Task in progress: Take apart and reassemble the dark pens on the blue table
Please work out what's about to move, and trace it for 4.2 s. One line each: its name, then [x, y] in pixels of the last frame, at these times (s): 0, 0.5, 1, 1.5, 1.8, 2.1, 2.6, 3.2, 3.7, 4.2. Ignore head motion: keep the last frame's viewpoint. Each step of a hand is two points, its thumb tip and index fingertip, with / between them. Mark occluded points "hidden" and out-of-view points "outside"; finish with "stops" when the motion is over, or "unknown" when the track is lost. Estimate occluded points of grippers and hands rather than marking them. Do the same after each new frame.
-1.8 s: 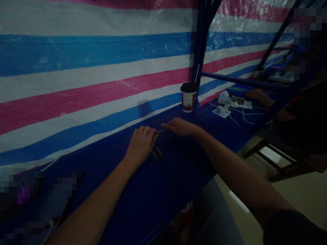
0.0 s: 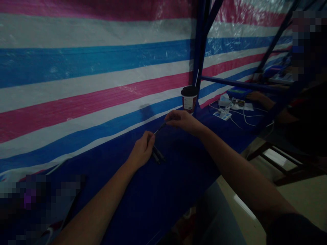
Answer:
dark pen: [160, 128] [162, 125] [159, 130] [160, 132] [159, 132] [160, 134] [160, 135] [163, 137] [168, 143] [168, 140]
left hand: [155, 136]/[155, 139] [154, 136]/[156, 136] [153, 135]/[155, 138] [154, 136]/[155, 136] [153, 136]/[154, 135] [154, 135]/[154, 135] [156, 136]/[156, 136] [158, 140]/[161, 137] [156, 137]/[157, 130] [150, 135]/[153, 132]
right hand: [166, 124]/[166, 121] [168, 116]/[170, 114] [163, 125]/[168, 128] [164, 131]/[167, 131] [164, 131]/[165, 129] [165, 132]/[167, 132] [166, 135]/[168, 135] [166, 135]/[176, 143] [162, 144]/[154, 128] [163, 140]/[157, 124]

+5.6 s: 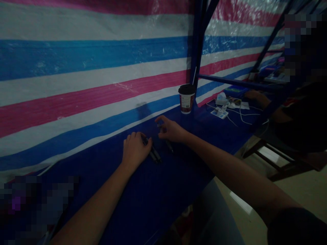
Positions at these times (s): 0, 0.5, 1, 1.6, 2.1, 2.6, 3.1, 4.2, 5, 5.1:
dark pen: [167, 140] [168, 142] [173, 144] hidden hidden hidden [175, 133] stops
dark pen: [155, 152] [155, 152] [151, 151] [143, 132] [154, 132] [155, 131] [155, 130] [159, 121] [154, 130] [156, 129]
left hand: [150, 138]/[146, 138] [151, 138]/[145, 142] [142, 133]/[141, 136] [135, 128]/[128, 127] [147, 133]/[147, 137] [147, 132]/[146, 142] [146, 131]/[146, 140] [150, 134]/[149, 134] [150, 136]/[147, 134] [150, 137]/[147, 135]
right hand: [160, 136]/[155, 124] [159, 135]/[155, 126] [161, 135]/[156, 127] [153, 141]/[158, 143] [162, 134]/[169, 139] [163, 131]/[164, 130] [163, 127]/[165, 127] [167, 109]/[170, 107] [161, 123]/[165, 126] [162, 121]/[167, 128]

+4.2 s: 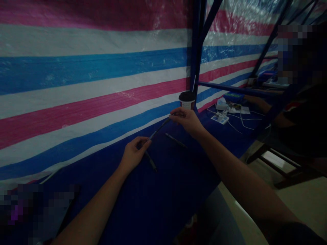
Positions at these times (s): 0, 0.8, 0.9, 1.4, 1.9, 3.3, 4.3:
dark pen: [160, 128] [156, 137] [158, 137] [159, 139] [158, 140] [172, 138] [171, 132]
left hand: [151, 141]/[150, 141] [151, 143]/[148, 141] [152, 143]/[148, 141] [153, 144]/[149, 142] [153, 145]/[151, 142] [149, 140]/[146, 144] [149, 147]/[146, 142]
right hand: [169, 116]/[171, 114] [163, 130]/[167, 133] [163, 128]/[169, 134] [165, 131]/[170, 137] [166, 135]/[173, 143] [164, 133]/[160, 126] [163, 122]/[160, 118]

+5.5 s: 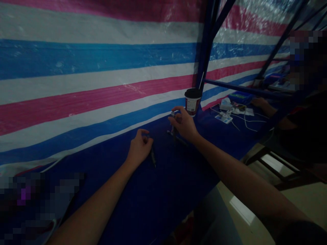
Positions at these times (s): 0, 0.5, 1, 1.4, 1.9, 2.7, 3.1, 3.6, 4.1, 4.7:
dark pen: [173, 127] [173, 125] [175, 130] [180, 132] hidden hidden hidden hidden [184, 132] [184, 132]
dark pen: [153, 156] [153, 156] [157, 152] [158, 151] [160, 136] [157, 135] [153, 132] [156, 129] [159, 127] [168, 124]
left hand: [150, 139]/[150, 133] [150, 138]/[150, 132] [152, 136]/[152, 130] [152, 135]/[153, 130] [149, 132]/[146, 130] [152, 129]/[150, 139] [148, 127]/[148, 137] [147, 127]/[149, 136] [153, 128]/[155, 137] [161, 135]/[164, 146]
right hand: [168, 118]/[170, 111] [168, 118]/[168, 109] [166, 123]/[165, 119] [172, 128]/[172, 124] [167, 127]/[170, 131] [165, 140]/[171, 143] [165, 132]/[170, 136] [165, 128]/[169, 127] [168, 120]/[171, 122] [176, 110]/[175, 104]

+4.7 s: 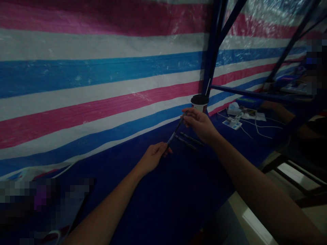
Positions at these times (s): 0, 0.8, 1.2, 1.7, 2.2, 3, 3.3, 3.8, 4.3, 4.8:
dark pen: [175, 131] [173, 136] [169, 137] [166, 138] [163, 138] [167, 144] [167, 143] [176, 151] [172, 145] [173, 148]
left hand: [168, 143]/[171, 153] [167, 142]/[169, 145] [163, 139]/[164, 145] [161, 136]/[161, 142] [159, 134]/[159, 141] [164, 138]/[163, 147] [164, 137]/[163, 148] [160, 134]/[165, 147] [153, 133]/[158, 143] [157, 134]/[160, 143]
right hand: [183, 117]/[182, 111] [177, 125]/[184, 129] [177, 130]/[182, 135] [174, 137]/[176, 138] [171, 141]/[175, 145] [174, 153]/[178, 150] [171, 149]/[171, 148] [169, 148]/[163, 133] [163, 139]/[158, 129] [163, 142]/[159, 131]

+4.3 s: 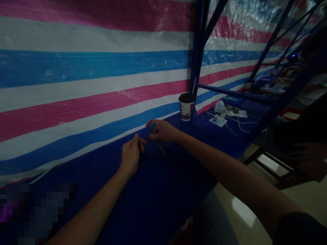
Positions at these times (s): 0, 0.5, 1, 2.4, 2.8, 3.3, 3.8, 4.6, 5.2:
dark pen: [159, 144] [160, 148] [157, 151] [151, 164] stops
left hand: [139, 133]/[145, 143] [144, 134]/[148, 143] [150, 137]/[150, 146] [149, 140]/[149, 138] [151, 142]/[150, 142] [150, 142]/[148, 149] [150, 143]/[150, 148] [151, 143]/[151, 143] [149, 141]/[149, 141]
right hand: [151, 138]/[145, 128] [151, 141]/[146, 131] [148, 146]/[144, 134] [155, 141]/[157, 142] [153, 137]/[160, 141] [149, 138]/[155, 141] [153, 141]/[156, 137] [157, 137]/[156, 133] [159, 130]/[158, 125]

